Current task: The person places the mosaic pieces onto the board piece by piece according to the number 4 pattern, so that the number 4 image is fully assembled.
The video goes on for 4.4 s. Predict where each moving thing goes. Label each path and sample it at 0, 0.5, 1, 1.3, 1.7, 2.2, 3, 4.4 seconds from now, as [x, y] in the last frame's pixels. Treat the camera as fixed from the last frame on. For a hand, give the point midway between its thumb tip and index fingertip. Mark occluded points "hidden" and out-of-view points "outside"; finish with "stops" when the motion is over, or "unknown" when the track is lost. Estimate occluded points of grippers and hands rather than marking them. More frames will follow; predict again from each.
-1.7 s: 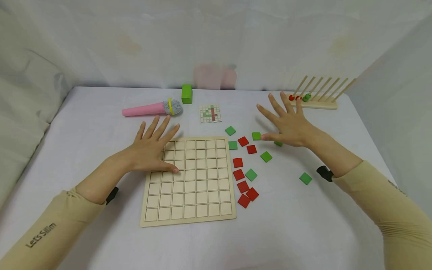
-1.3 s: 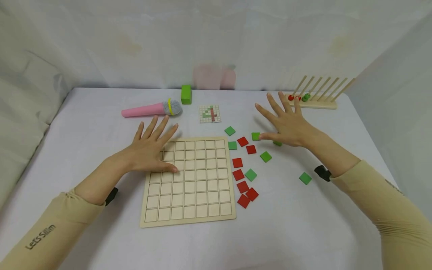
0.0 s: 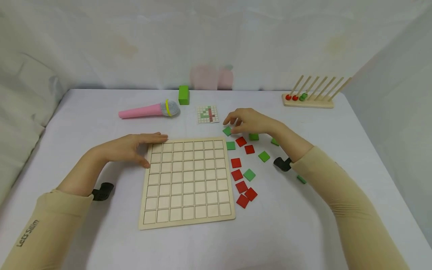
mint green square tile: [227, 131] [228, 131] [228, 131] [228, 131] [228, 131] [227, 133] [202, 138] [199, 146]
right hand: [223, 130] [221, 132] [221, 133] [221, 134] [222, 133] [221, 131] [195, 136] [191, 143]

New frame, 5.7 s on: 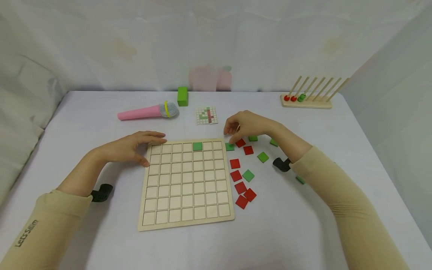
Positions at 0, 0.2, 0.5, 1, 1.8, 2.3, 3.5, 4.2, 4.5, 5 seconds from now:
mint green square tile: [229, 147] [229, 147] [229, 147] [229, 147] [231, 145] [230, 142] [190, 145] [187, 154] stops
right hand: [223, 139] [225, 142] [226, 145] [225, 148] [226, 145] [225, 140] [183, 143] [179, 152] stops

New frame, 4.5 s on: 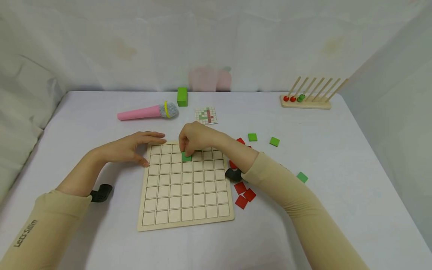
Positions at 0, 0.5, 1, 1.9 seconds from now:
right hand: [179, 155] [179, 155] [180, 155] [206, 127]

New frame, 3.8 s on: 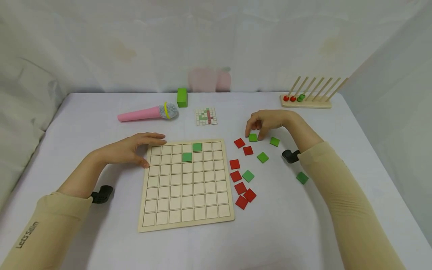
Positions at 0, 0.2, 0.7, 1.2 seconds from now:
lime green square tile: [253, 137] [252, 137] [253, 134] [241, 124]
right hand: [249, 138] [248, 138] [250, 133] [237, 123]

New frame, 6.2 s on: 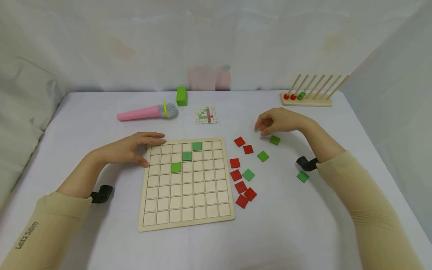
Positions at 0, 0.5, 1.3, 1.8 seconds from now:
right hand: [256, 133] [274, 139] stops

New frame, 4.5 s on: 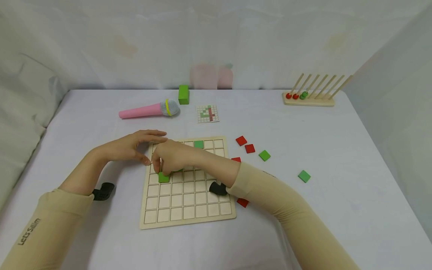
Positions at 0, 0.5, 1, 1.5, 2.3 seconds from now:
right hand: [156, 173] [158, 173] [158, 175] [159, 175] [163, 164]

